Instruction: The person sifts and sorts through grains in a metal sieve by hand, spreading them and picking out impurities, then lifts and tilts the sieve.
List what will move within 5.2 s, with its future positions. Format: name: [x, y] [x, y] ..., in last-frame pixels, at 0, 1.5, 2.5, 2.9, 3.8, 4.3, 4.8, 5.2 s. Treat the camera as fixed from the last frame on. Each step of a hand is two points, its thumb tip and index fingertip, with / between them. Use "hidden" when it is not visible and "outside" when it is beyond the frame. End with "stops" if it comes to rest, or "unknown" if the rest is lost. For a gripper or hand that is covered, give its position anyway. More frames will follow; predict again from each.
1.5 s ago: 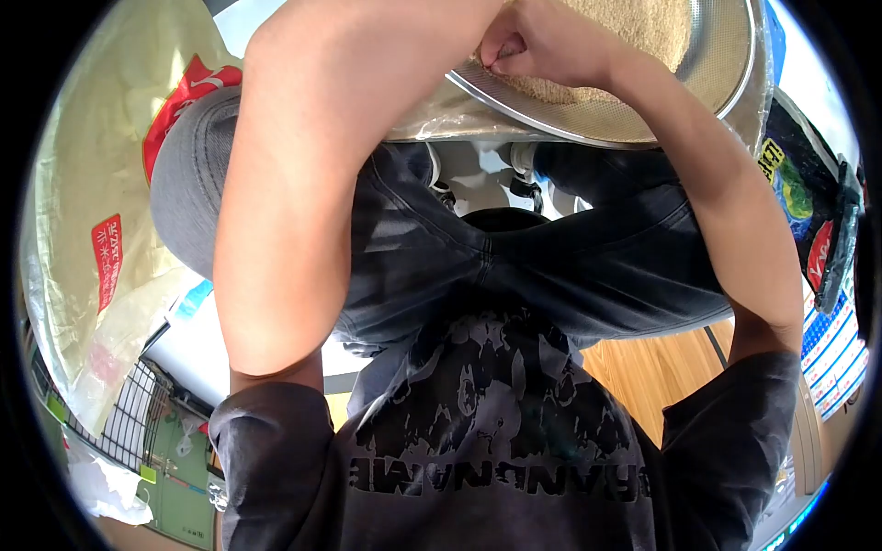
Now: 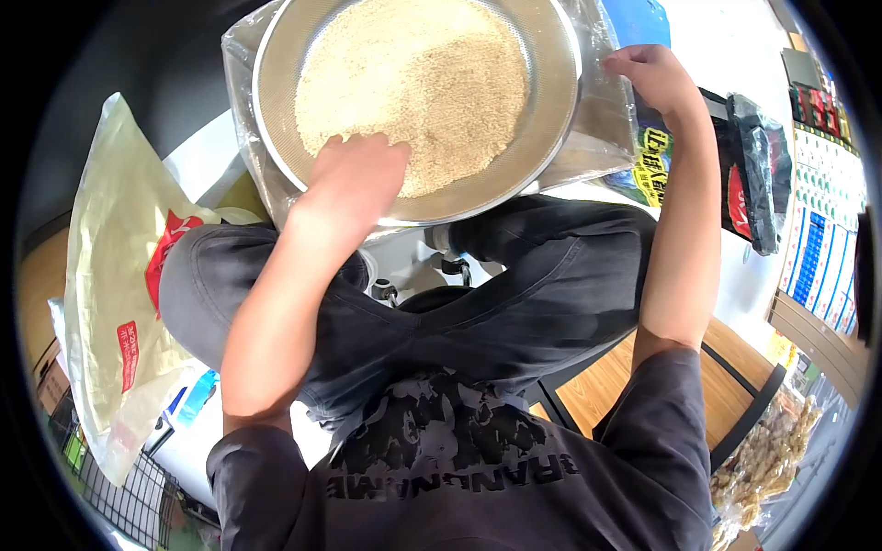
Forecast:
left hand: [377, 171]/[389, 162] [428, 188]/[440, 181] [443, 197]/[443, 188] stops
right hand: [605, 64]/[608, 66] [519, 69]/[520, 65] [437, 54]/[440, 45] [433, 61]/[438, 52] [436, 63]/[439, 54] [435, 62]/[441, 57] [410, 70]/[414, 80] [430, 46]/[422, 61]

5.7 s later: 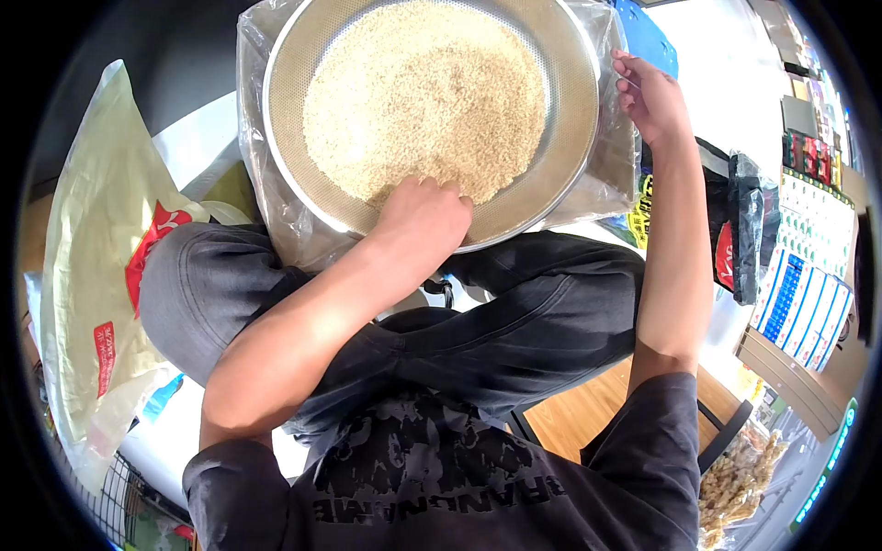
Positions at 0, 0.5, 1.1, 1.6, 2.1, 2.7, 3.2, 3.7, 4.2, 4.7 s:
right hand: [624, 57]/[611, 54] [607, 46]/[609, 56] [436, 96]/[438, 88] [429, 99]/[429, 91] [429, 103]/[429, 94] [424, 106]/[427, 99] [424, 107]/[426, 102] [406, 107]/[417, 106] [428, 88]/[422, 99] [437, 44]/[423, 66]

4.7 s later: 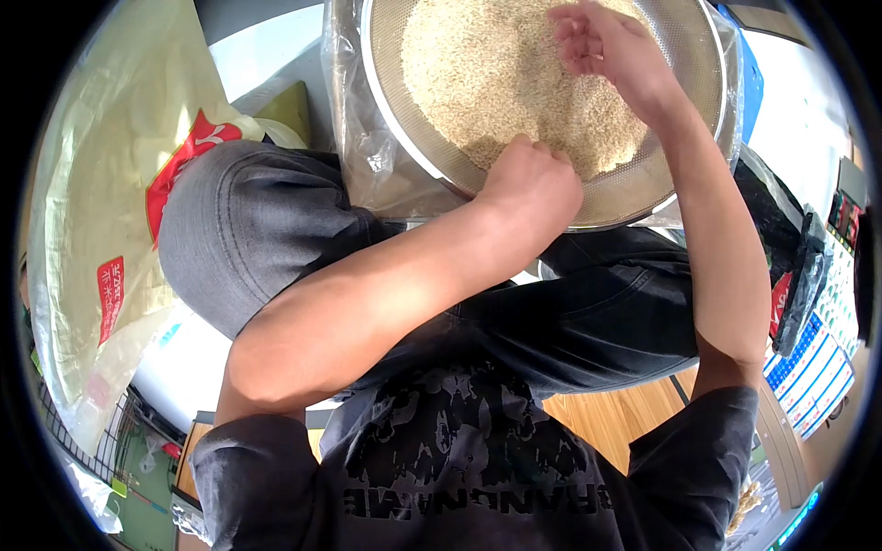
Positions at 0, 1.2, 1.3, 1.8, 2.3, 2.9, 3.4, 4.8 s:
right hand: [579, 3]/[554, 20] [549, 20]/[527, 50] [539, 34]/[530, 56] [522, 42]/[523, 32] [522, 40]/[527, 31] [519, 40]/[522, 29] [533, 48]/[543, 43] [751, 132]/[742, 133]

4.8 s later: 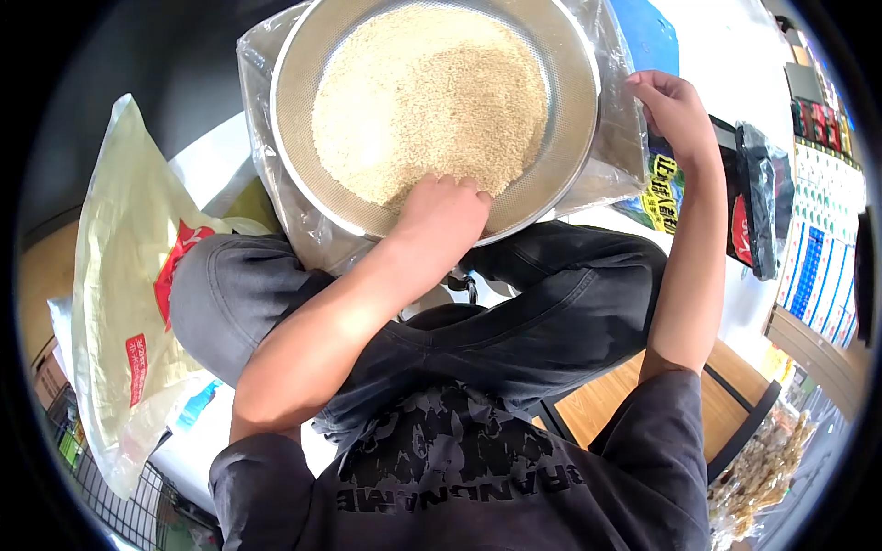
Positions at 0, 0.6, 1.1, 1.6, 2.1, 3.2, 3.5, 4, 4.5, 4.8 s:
left hand: [470, 221]/[468, 208] [466, 93]/[476, 74] [413, 15]/[427, 22] [448, 73]/[450, 66] [447, 79]/[446, 64] [448, 75]/[446, 70] [452, 74]/[447, 68] [451, 74]/[451, 66] [505, 50]/[502, 47] [649, 48]/[641, 37]
right hand: [629, 80]/[625, 87] [597, 37]/[597, 42] [571, 18]/[567, 29] [559, 32]/[565, 41] [557, 32]/[562, 42] [553, 41]/[558, 45] [550, 40]/[553, 43] [548, 41]/[550, 44] [576, 22]/[577, 27] [689, 10]/[677, 11]

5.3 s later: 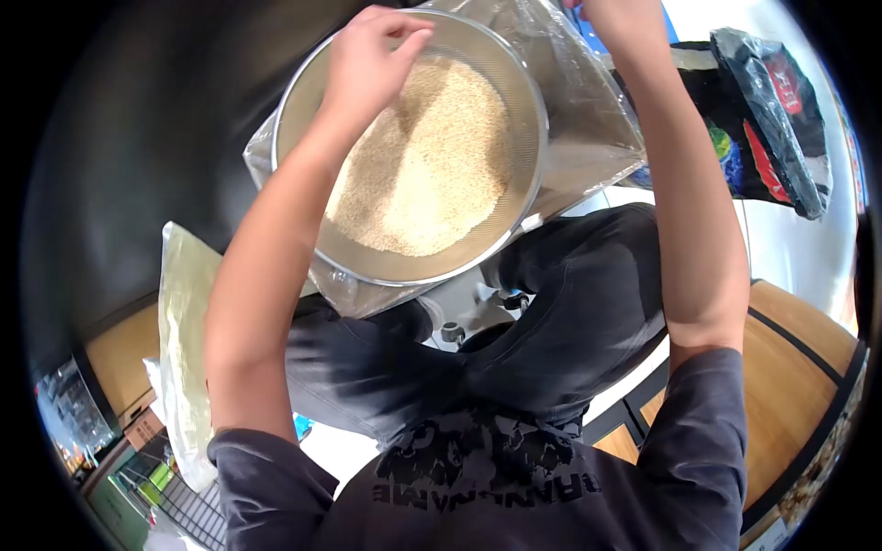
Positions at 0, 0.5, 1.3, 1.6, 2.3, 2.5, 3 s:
round metal sieve with grains: [411, 147] [408, 153] [410, 155] [411, 154] [415, 159] [375, 192] [396, 165]
left hand: [423, 40]/[422, 27] [303, 182]/[302, 174] [294, 193]/[283, 182] [292, 188]/[280, 177] [266, 182]/[267, 174] [227, 192]/[241, 188] [243, 193]/[245, 191]
right hand: outside [493, 55]/[514, 55] [500, 60]/[525, 66] [504, 61]/[528, 65] [523, 30]/[552, 36] [493, 54]/[523, 57] [510, 28]/[541, 39]

